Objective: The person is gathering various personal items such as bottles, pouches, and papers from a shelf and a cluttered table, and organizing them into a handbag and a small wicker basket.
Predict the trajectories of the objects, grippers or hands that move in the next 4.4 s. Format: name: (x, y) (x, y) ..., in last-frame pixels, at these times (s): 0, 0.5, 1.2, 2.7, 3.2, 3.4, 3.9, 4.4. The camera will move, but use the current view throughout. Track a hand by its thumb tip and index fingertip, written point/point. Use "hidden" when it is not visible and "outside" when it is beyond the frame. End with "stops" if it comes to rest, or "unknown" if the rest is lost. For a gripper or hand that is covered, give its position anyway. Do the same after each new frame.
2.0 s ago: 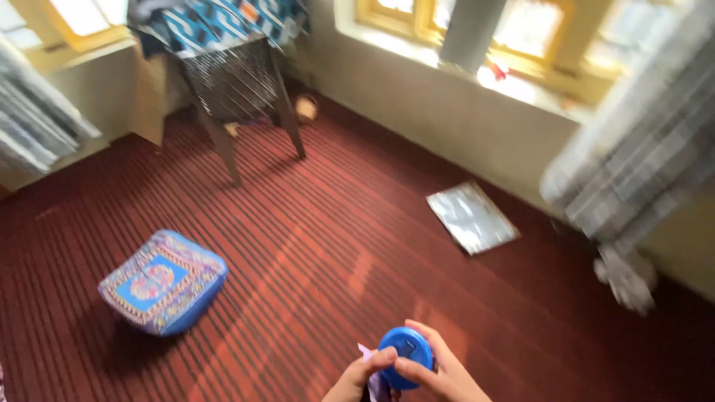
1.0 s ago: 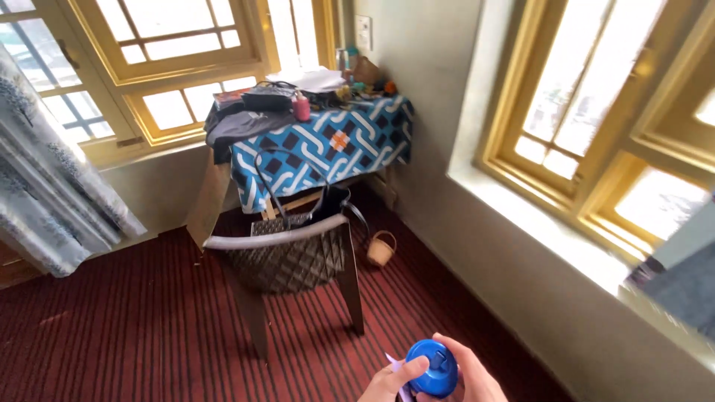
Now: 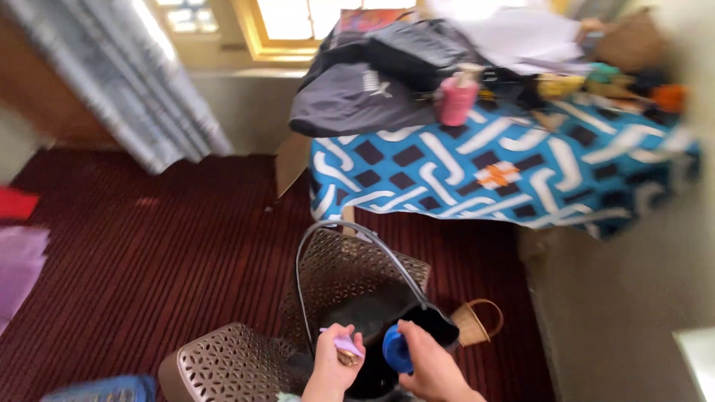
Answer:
blue round jar: (397, 348) (394, 312) hidden hidden hidden hidden hidden hidden
small lilac packet: (345, 344) (324, 284) (330, 292) (381, 346) (393, 365) (393, 364) (393, 360) (392, 357)
gold wristwatch: (349, 357) (327, 296) (333, 304) (352, 325) (340, 309) (339, 312) (338, 310) (335, 316)
large black tote handbag: (374, 335) (374, 335) (369, 309) (376, 322) (378, 315) (379, 311) stops
left hand: (347, 328)/(349, 327) (323, 269)/(324, 266) (325, 270)/(329, 269) (350, 312)/(362, 307) (347, 289)/(347, 281) (347, 289)/(348, 286) (346, 291)/(347, 290) (345, 299)/(346, 294)
right hand: (404, 374)/(399, 326) (420, 321)/(396, 305) (378, 312)/(380, 305) (391, 338)/(377, 320) (395, 335)/(390, 342) (384, 309)/(397, 322) (387, 298)/(391, 297) (365, 338)/(379, 331)

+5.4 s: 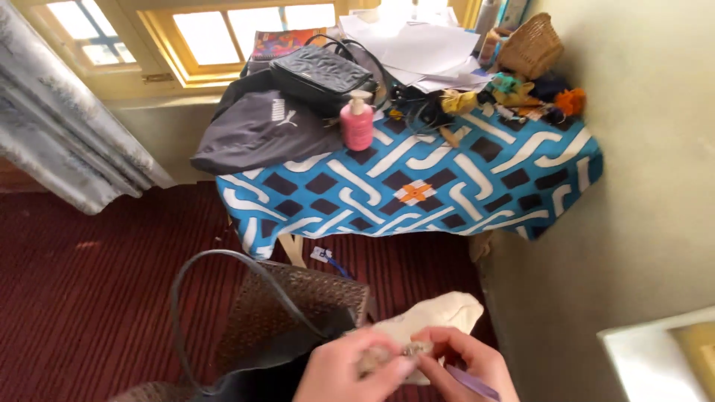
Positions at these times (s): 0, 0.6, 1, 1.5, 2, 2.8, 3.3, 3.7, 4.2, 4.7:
small lilac packet: (474, 383) (569, 272) (559, 130) (527, 94) (536, 99) (493, 105) (467, 108) (472, 104) (472, 104) hidden
gold wristwatch: (372, 360) (463, 256) (365, 176) (416, 134) (432, 115) (456, 84) (454, 88) (469, 82) (499, 77) hidden
cream zip pouch: (436, 320) (523, 260) (464, 148) (457, 111) (464, 103) (461, 95) (458, 105) (464, 100) (456, 111) (451, 127)
left hand: (411, 360)/(400, 364) (494, 259)/(488, 263) (387, 175)/(382, 183) (427, 130)/(421, 137) (472, 68)/(467, 77) (458, 70)/(459, 81) (454, 75)/(456, 78) (459, 80)/(481, 72) (447, 97)/(449, 104) (405, 125)/(418, 100)
right hand: (414, 356)/(414, 345) (510, 257)/(503, 250) (519, 117)/(516, 118) (490, 102)/(490, 94) (503, 113)/(492, 103) (452, 125)/(455, 98) (470, 103)/(459, 93) (464, 89)/(462, 81) (490, 65)/(508, 79) (455, 129)/(457, 128)

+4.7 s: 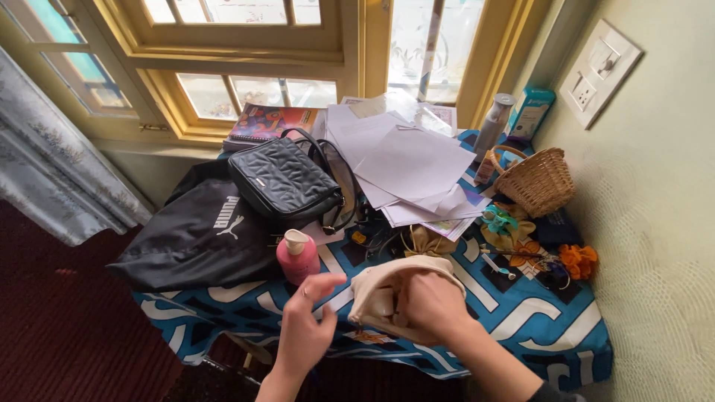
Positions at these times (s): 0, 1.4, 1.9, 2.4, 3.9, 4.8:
cream zip pouch: (402, 296) outside outside outside hidden hidden
left hand: (327, 306)/(345, 280) outside outside outside outside outside
right hand: (405, 300)/(410, 297) outside outside outside outside (441, 297)/(434, 281)

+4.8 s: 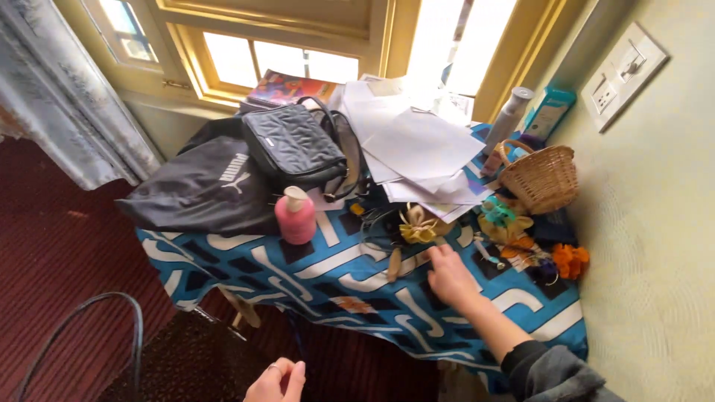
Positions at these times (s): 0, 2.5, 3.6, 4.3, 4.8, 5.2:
teal carton box: (546, 114) (496, 25) outside outside outside outside
right hand: (434, 272)/(429, 256) (510, 8)/outside outside/(52, 398) outside (141, 389)/outside (285, 225)/(269, 230)

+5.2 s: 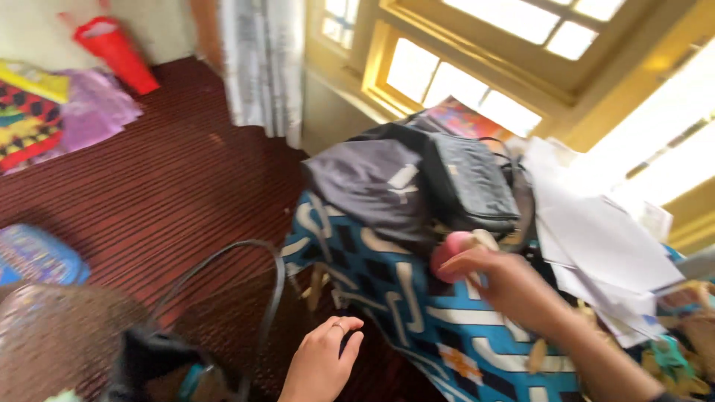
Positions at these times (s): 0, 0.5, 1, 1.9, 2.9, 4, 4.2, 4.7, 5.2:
large black tote handbag: (168, 369) (168, 369) (168, 369) (168, 369) outside hidden hidden hidden hidden
brown pump bottle with teal label: hidden hidden (578, 220) (309, 363) hidden hidden hidden hidden hidden
stack of white papers: (598, 234) (598, 234) (598, 234) (598, 234) (598, 234) (598, 234) (598, 234) (617, 237) (634, 218)
left hand: (359, 333)/(362, 327) (460, 292)/(461, 289) (464, 289)/(466, 288) (321, 391)/(296, 387) outside (435, 332)/(435, 320) (516, 319)/(509, 306) (594, 266)/(563, 245) (691, 280)/(666, 238)
right hand: (464, 274)/(447, 271) (507, 275)/(510, 261) (611, 179)/(603, 200) (308, 333)/(363, 315) outside (534, 261)/(528, 249) (599, 256)/(608, 243) (587, 241)/(599, 232) (646, 249)/(628, 247)

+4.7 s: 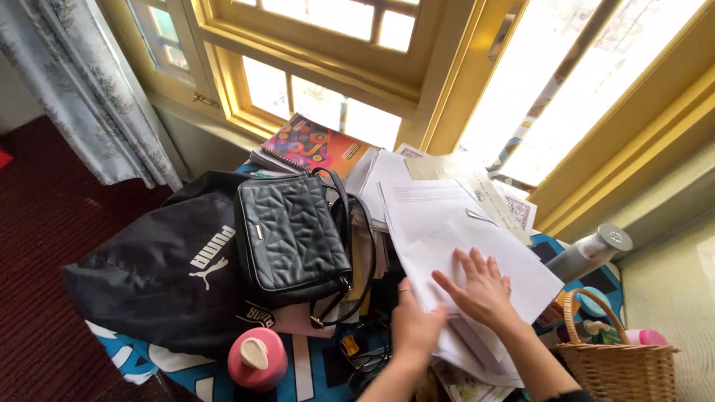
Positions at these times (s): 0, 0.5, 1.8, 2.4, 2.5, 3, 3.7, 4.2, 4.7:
teal and purple tube with black cap: hidden (417, 316) (412, 332) outside outside outside outside stops
stack of white papers: (469, 257) (481, 230) (445, 239) stops
left hand: (443, 306)/(415, 281) (524, 320)/(499, 263) outside outside outside outside outside outside outside
right hand: (436, 272)/(458, 249) (502, 263)/(492, 257) (396, 331)/(366, 295) outside outside outside outside outside (368, 318)/(373, 318)

